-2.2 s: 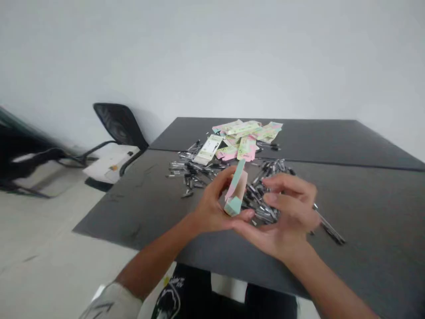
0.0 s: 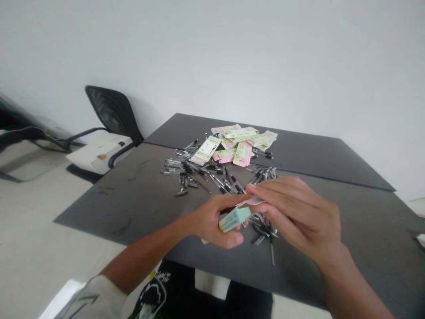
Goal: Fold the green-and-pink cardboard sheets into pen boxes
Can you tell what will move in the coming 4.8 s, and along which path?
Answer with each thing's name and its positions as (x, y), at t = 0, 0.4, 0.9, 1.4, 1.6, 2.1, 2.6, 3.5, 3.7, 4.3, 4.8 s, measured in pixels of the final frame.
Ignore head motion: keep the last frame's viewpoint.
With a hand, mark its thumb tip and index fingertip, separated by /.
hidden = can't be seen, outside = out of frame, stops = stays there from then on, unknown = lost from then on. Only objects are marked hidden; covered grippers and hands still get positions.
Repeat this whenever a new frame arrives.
green-and-pink pen box: (234, 219) (226, 222) (228, 223) (226, 224) (222, 222) (226, 220) (223, 219) (216, 222) (215, 221) (208, 182) (225, 181)
left hand: (240, 245)/(253, 224) (235, 252)/(242, 236) (232, 258)/(242, 239) (235, 254)/(241, 242) (236, 242)/(242, 235) (237, 240)/(241, 234) (235, 237)/(240, 236) (231, 238)/(236, 241) (232, 235)/(238, 237) (208, 164)/(218, 166) (202, 158)/(231, 170)
right hand: (259, 207)/(249, 190) (256, 210)/(246, 193) (250, 211)/(249, 192) (251, 214)/(250, 197) (251, 215)/(243, 198) (251, 198)/(249, 186) (248, 200)/(247, 187) (240, 218)/(229, 194) (240, 216)/(231, 192) (214, 228)/(223, 186) (228, 185)/(228, 173)

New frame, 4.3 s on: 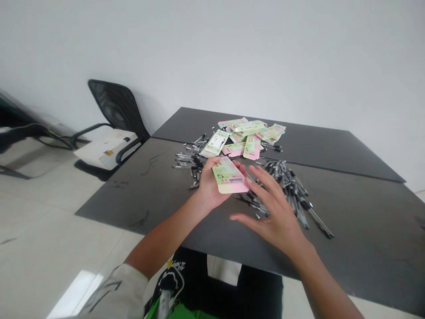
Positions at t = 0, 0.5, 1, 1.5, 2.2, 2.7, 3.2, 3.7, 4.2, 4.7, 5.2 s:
green-and-pink pen box: (229, 175) (249, 173) (265, 179) (263, 186) (261, 202) (253, 206) (410, 191) (365, 211) (371, 213) stops
left hand: (223, 158)/(234, 159) (217, 152)/(248, 163) (264, 204)/(260, 163) unknown
right hand: (235, 218)/(248, 177) (248, 177)/(249, 165) (258, 178)/(265, 169) (232, 212)/(255, 156) (224, 221)/(251, 174) (250, 205)/(255, 186) (415, 189)/(396, 184) (371, 201)/(376, 203) (293, 189)/(295, 190) (293, 175)/(294, 175) (312, 167)/(310, 169)

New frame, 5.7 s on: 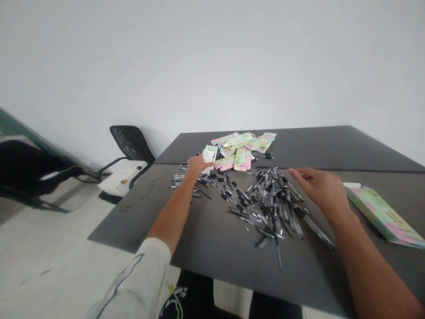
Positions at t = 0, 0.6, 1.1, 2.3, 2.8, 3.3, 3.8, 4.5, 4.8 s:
green-and-white pen box: (209, 157) (208, 141) (236, 181) (247, 210) (237, 197) (241, 195) (228, 203) (236, 213) (237, 216)
left hand: (208, 161)/(203, 158) (208, 142)/(209, 144) (239, 184)/(244, 193) unknown
right hand: (291, 172)/(294, 172) (286, 171)/(288, 172) (253, 184)/(254, 165) (233, 233)/(250, 214) (244, 240)/(267, 212) (247, 209)/(250, 195) (247, 211)/(247, 195) (256, 196)/(248, 186) (253, 197)/(246, 187)

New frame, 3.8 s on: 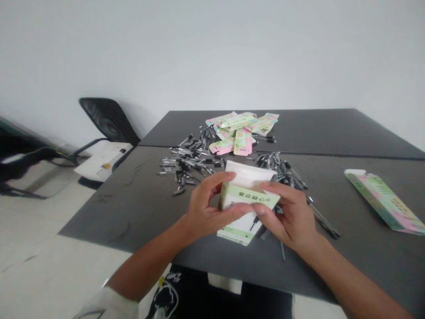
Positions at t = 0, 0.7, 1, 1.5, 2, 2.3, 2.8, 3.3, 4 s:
green-and-white pen box: (244, 205) (250, 215) (248, 220) (245, 220) (245, 223) (242, 219) (236, 211) (238, 212) (235, 215)
left hand: (247, 210)/(232, 177) (256, 220)/(249, 191) (253, 218)/(247, 187) (256, 212)/(240, 181) (258, 223)/(239, 184) (257, 217)/(237, 181) (253, 211)/(234, 189) (251, 207)/(236, 192) (234, 190)/(269, 216)
right hand: (257, 206)/(257, 186) (271, 187)/(258, 175) (264, 188)/(254, 176) (260, 194)/(251, 185) (265, 180)/(253, 185) (257, 193)/(245, 178) (261, 199)/(247, 182) (248, 213)/(247, 179) (254, 195)/(250, 170)

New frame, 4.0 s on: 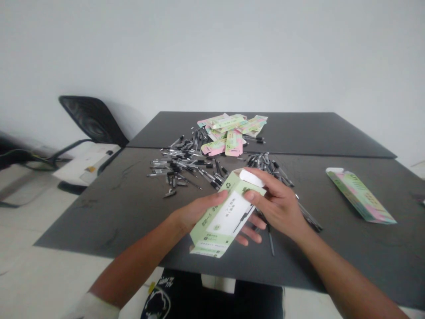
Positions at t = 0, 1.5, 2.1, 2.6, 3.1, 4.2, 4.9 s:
green-and-white pen box: (226, 214) (218, 219) (216, 220) (224, 225) (223, 227) (221, 223) (247, 195)
left hand: (224, 190)/(258, 213) (222, 185)/(252, 221) (220, 186)/(249, 224) (211, 191)/(253, 227) (205, 188)/(257, 227) (204, 186)/(255, 210) (219, 171)/(243, 181)
right hand: (243, 193)/(240, 170) (255, 194)/(249, 176) (251, 206)/(247, 178) (246, 225)/(258, 175) (246, 220)/(265, 177) (237, 240)/(276, 172) (246, 197)/(242, 180)

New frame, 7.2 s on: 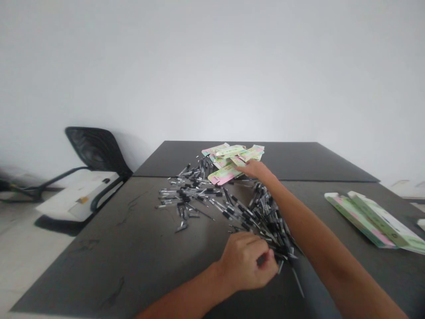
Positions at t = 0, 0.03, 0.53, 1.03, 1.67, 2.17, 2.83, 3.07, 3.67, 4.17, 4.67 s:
green-and-pink pen box: (240, 163) (241, 164) (230, 199) (250, 217) (250, 233) (273, 241) (272, 239) (265, 237) (286, 243) (291, 261) (287, 247)
left hand: (272, 259)/(261, 264) (272, 256)/(259, 261) (231, 195)/(232, 192) (254, 211)/(256, 211) (276, 260)/(278, 235) unknown
right hand: (238, 168)/(244, 165) (240, 169)/(245, 166) (240, 222)/(240, 195) (265, 200)/(257, 209) (260, 215)/(248, 214) (244, 278)/(252, 202) (253, 273)/(258, 204) (283, 234)/(280, 205) (275, 223)/(284, 208) (284, 225)/(276, 212) (280, 215)/(266, 215)

